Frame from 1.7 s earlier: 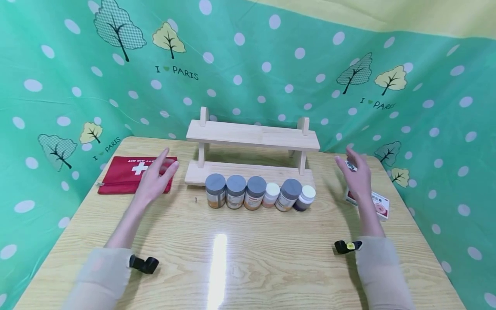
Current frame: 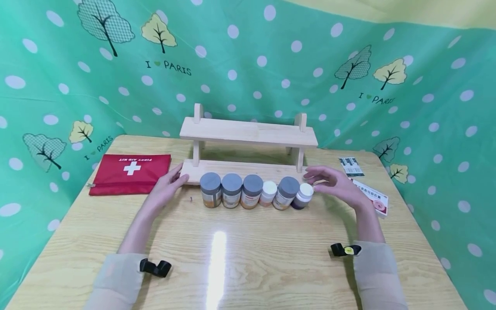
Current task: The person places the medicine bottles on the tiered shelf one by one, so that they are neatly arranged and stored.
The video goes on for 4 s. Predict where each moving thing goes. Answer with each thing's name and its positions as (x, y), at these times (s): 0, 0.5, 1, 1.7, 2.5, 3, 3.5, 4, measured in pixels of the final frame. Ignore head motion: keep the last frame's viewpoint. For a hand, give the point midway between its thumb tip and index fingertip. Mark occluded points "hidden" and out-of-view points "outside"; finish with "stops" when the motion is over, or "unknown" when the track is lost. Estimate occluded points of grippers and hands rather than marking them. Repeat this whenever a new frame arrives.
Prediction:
white bottle with dark purple label: (302, 196) (302, 196) (302, 196) (303, 195) (306, 194) (312, 192) (315, 181) (313, 159)
right hand: (309, 180) (306, 187) (303, 188) (301, 193) (305, 191) (311, 188) (317, 177) (316, 154)

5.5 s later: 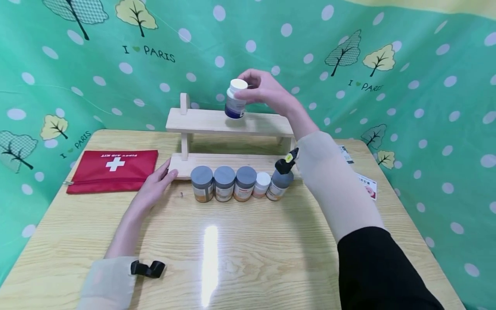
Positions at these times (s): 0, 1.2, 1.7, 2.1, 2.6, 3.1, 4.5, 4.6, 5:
white bottle with dark purple label: (236, 99) (207, 105) stops
right hand: (232, 88) (200, 96) (204, 98) (218, 102) (242, 113) (269, 140) (278, 179) stops

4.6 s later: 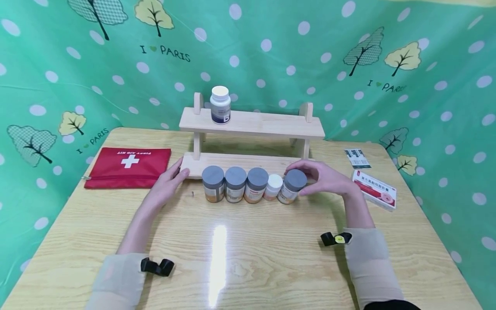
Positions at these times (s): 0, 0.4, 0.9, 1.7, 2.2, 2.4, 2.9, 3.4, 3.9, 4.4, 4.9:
gray-lidded jar with white and orange label: (292, 187) (292, 187) (293, 186) (299, 179) (302, 167) (301, 155) (288, 125) (272, 102) (260, 96) (258, 102) (258, 103)
right hand: (290, 183) (290, 184) (290, 183) (299, 174) (301, 159) (300, 146) (287, 112) (269, 86) (256, 80) (253, 87) (253, 89)

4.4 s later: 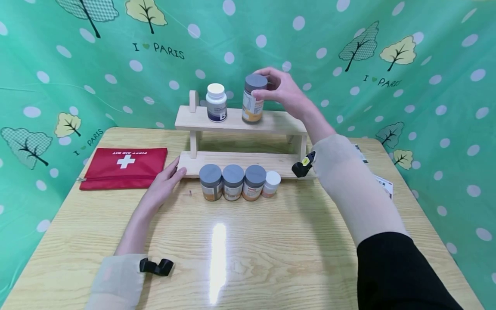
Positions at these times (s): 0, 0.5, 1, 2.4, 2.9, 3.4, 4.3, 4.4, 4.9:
right hand: (249, 84) (249, 86) (249, 87) (263, 96) (280, 114) (285, 137) (278, 157) (277, 160) (271, 172)

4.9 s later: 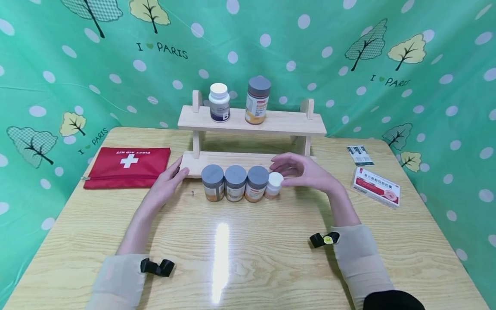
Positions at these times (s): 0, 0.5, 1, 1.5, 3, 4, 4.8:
small white bottle with orange label: (274, 185) (274, 185) (274, 186) (277, 182) (296, 147) (300, 112) (296, 109)
right hand: (274, 173) (269, 181) (268, 183) (273, 176) (295, 136) (300, 99) (296, 97)

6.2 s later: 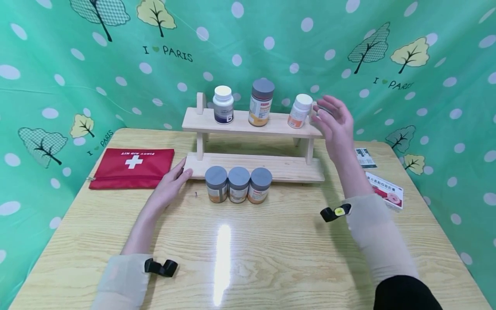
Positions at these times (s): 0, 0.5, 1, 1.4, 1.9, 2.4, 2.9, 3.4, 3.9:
right hand: (320, 102) (317, 131) (291, 146) (265, 162) (255, 175) (252, 180) (253, 182) (253, 181) (257, 177)

